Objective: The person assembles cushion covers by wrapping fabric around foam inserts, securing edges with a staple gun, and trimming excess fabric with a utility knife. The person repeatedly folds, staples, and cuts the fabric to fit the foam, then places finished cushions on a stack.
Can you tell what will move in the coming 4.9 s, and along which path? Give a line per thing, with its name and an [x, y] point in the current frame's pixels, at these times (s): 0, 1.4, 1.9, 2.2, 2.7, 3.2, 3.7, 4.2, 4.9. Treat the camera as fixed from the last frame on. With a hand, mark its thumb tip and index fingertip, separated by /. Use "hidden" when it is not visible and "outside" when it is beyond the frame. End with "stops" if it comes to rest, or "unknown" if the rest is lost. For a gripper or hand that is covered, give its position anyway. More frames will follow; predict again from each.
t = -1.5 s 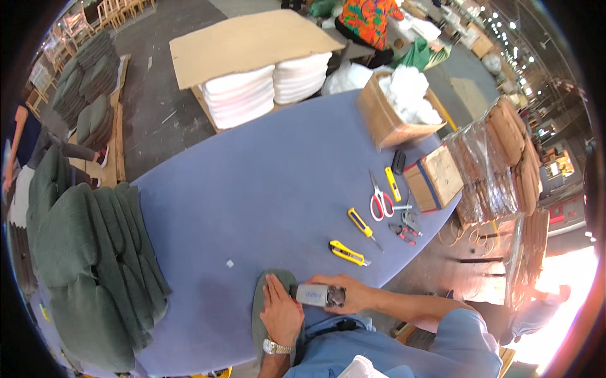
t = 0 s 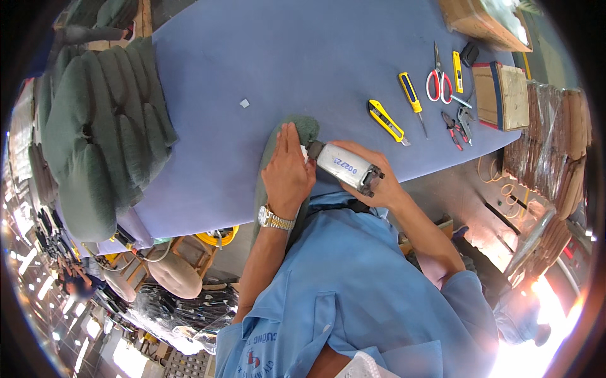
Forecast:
green fabric-covered cushion: [287, 165] [307, 187] [305, 181] [297, 181] [276, 113] [262, 90] [278, 86] [279, 101] [249, 112]
silver pneumatic staple gun: [346, 168] [371, 158] stops
left hand: [303, 159]/[289, 122] [323, 156]/[303, 142] [272, 231]/[277, 226] [267, 235]/[259, 225] [235, 182]/[236, 170] [200, 133]/[209, 132] [217, 132]/[219, 126] [246, 170]/[252, 154] [230, 156]/[244, 151]
right hand: [342, 182]/[334, 143] [379, 124]/[375, 110] [353, 91]/[346, 84] [329, 85]/[317, 74] [362, 163]/[359, 151] [337, 201]/[340, 192] [319, 217]/[323, 208] [274, 225]/[270, 210] [240, 176]/[234, 163]

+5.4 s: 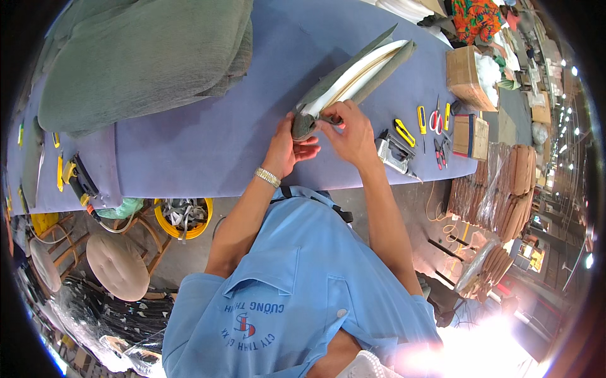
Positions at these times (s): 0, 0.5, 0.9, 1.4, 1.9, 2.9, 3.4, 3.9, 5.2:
green fabric-covered cushion: [350, 80] [352, 75] [345, 70] [352, 78] [357, 84] [354, 69] [434, 129] [433, 131] [423, 136]
large yellow and black utility knife: [404, 133] [404, 133] [404, 133] [404, 133] [404, 133] [404, 133] [404, 133] [404, 133] [383, 129]
left hand: [293, 115]/[306, 124] [309, 130]/[294, 107] [301, 127]/[290, 104] [311, 137]/[297, 112] [315, 142]/[304, 121] [307, 122]/[295, 95] [439, 110]/[430, 95] [454, 65]/[421, 80] [413, 168]/[392, 151]
right hand: [322, 122]/[331, 118] [319, 110]/[322, 113] [309, 117]/[313, 109] [312, 118]/[320, 119] [325, 133]/[329, 129] [321, 120]/[326, 117] [411, 143]/[406, 144] [399, 139]/[396, 136] [389, 137]/[390, 131]

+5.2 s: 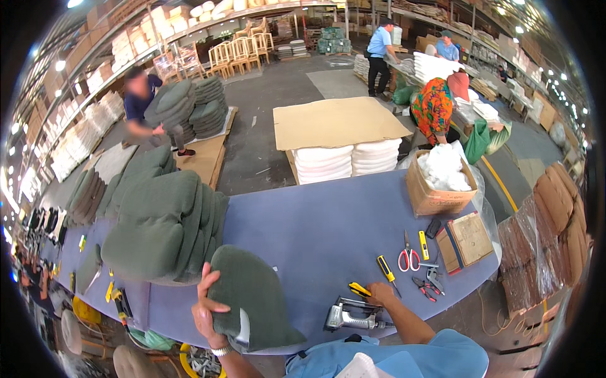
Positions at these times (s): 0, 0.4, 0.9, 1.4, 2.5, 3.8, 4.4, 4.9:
green fabric-covered cushion: [251, 298] [248, 299] [279, 282] [296, 316] [304, 295] [301, 302] stops
large yellow and black utility knife: [361, 290] [333, 264] [323, 271] [315, 276] [332, 270] [318, 277] stops
left hand: [199, 311]/[227, 310] [232, 311]/[231, 301] [264, 303]/[254, 280] [275, 284]/[282, 291] [294, 260]/[294, 256] stops
right hand: [368, 296]/[369, 289] [314, 261]/[318, 254] [276, 268]/[276, 261] [303, 285]/[305, 278] [312, 260]/[316, 251] [305, 261]/[312, 251] stops

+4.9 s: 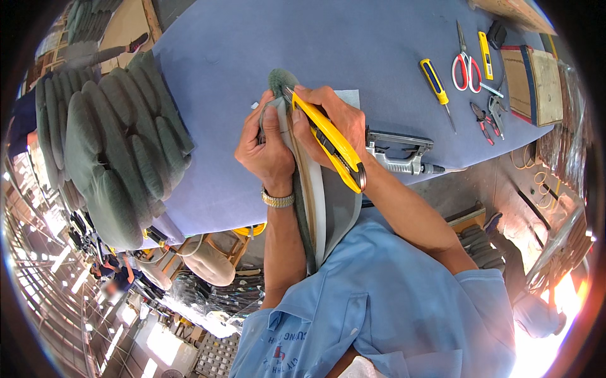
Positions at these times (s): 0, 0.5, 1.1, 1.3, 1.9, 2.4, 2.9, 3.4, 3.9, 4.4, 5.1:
green fabric-covered cushion: [312, 184] [313, 187] [313, 186] [310, 186] [304, 183] [300, 182] [301, 180] [303, 182] [305, 183] [305, 183] [313, 178]
large yellow and black utility knife: [327, 141] [326, 143] [327, 139] [326, 137] [322, 142] [317, 136] [314, 135] [313, 138] [312, 140] [316, 143] [381, 118]
left hand: [271, 107]/[270, 98] [264, 106]/[268, 96] [282, 108]/[275, 90] [279, 113]/[274, 91] [266, 106]/[261, 94] [263, 100]/[257, 94] [266, 98]/[261, 91] [270, 101]/[265, 92] [273, 99]/[267, 91] [271, 98]/[266, 92] [276, 113]/[277, 92]
right hand: [297, 110]/[301, 95] [298, 115]/[303, 98] [298, 114]/[303, 97] [297, 112]/[303, 95] [296, 118]/[301, 99] [288, 114]/[294, 92] [285, 115]/[294, 87] [287, 111]/[295, 88] [287, 116]/[292, 93] [291, 121]/[294, 99] [347, 96]/[365, 66]

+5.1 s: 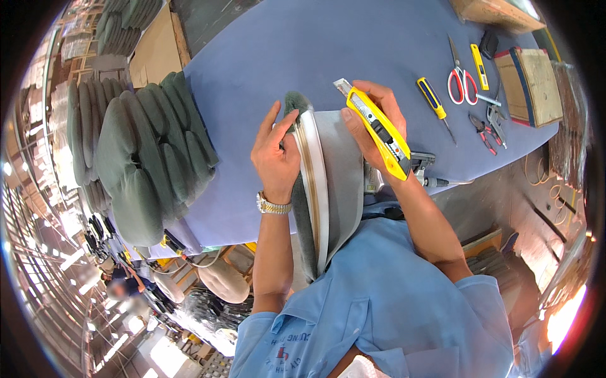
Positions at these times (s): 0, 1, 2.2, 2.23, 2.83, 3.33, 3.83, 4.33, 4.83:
green fabric-covered cushion: [319, 184] [316, 185] [289, 149] [288, 144] [278, 116] [282, 113] [275, 105] [288, 112] [286, 109]
large yellow and black utility knife: [377, 130] [387, 118] stops
left hand: [288, 128]/[290, 111] [277, 74]/[305, 95] [321, 185]/[288, 191] [317, 185]/[286, 191] [310, 184]/[287, 184] [311, 183]/[284, 182] [298, 180]/[273, 175] [268, 189]/[253, 178] [286, 178]/[277, 159]
right hand: [344, 112]/[357, 86] [326, 198]/[331, 157] [306, 146]/[271, 144] [304, 165]/[273, 161] [289, 189]/[291, 178] [291, 187]/[297, 177] [280, 185]/[287, 173] [254, 190]/[261, 180] [250, 148]/[258, 141]

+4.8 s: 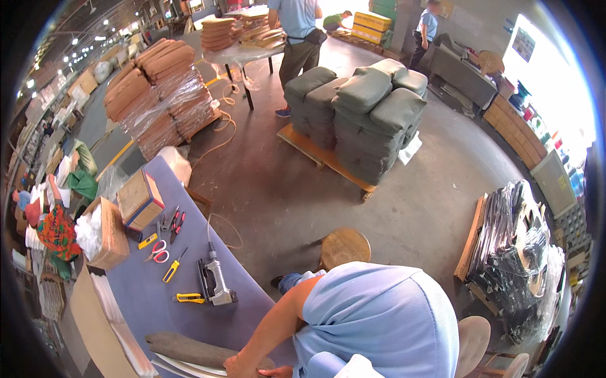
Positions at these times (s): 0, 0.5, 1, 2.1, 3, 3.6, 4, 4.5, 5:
green fabric-covered cushion: [199, 357] [207, 370] outside [200, 375] [207, 365] [204, 367] [203, 360] [210, 358] [210, 355]
silver pneumatic staple gun: [216, 282] [216, 282] [216, 282] hidden [218, 276] [214, 294] [232, 349] [239, 352] [246, 349]
left hand: [240, 356]/[229, 362] [266, 370]/outside [264, 375]/outside outside/[248, 373] [255, 369]/[258, 372] [246, 366]/[249, 374] [248, 356]/[248, 370] [250, 350]/[248, 370] [261, 345]/[250, 372]
right hand: outside/[245, 376] [257, 375]/[256, 372] outside/[251, 375] [253, 373]/[251, 369] [224, 272]/[205, 273] [225, 285]/[211, 286] [246, 339]/[239, 339] [251, 341]/[240, 344] [256, 339]/[245, 346]

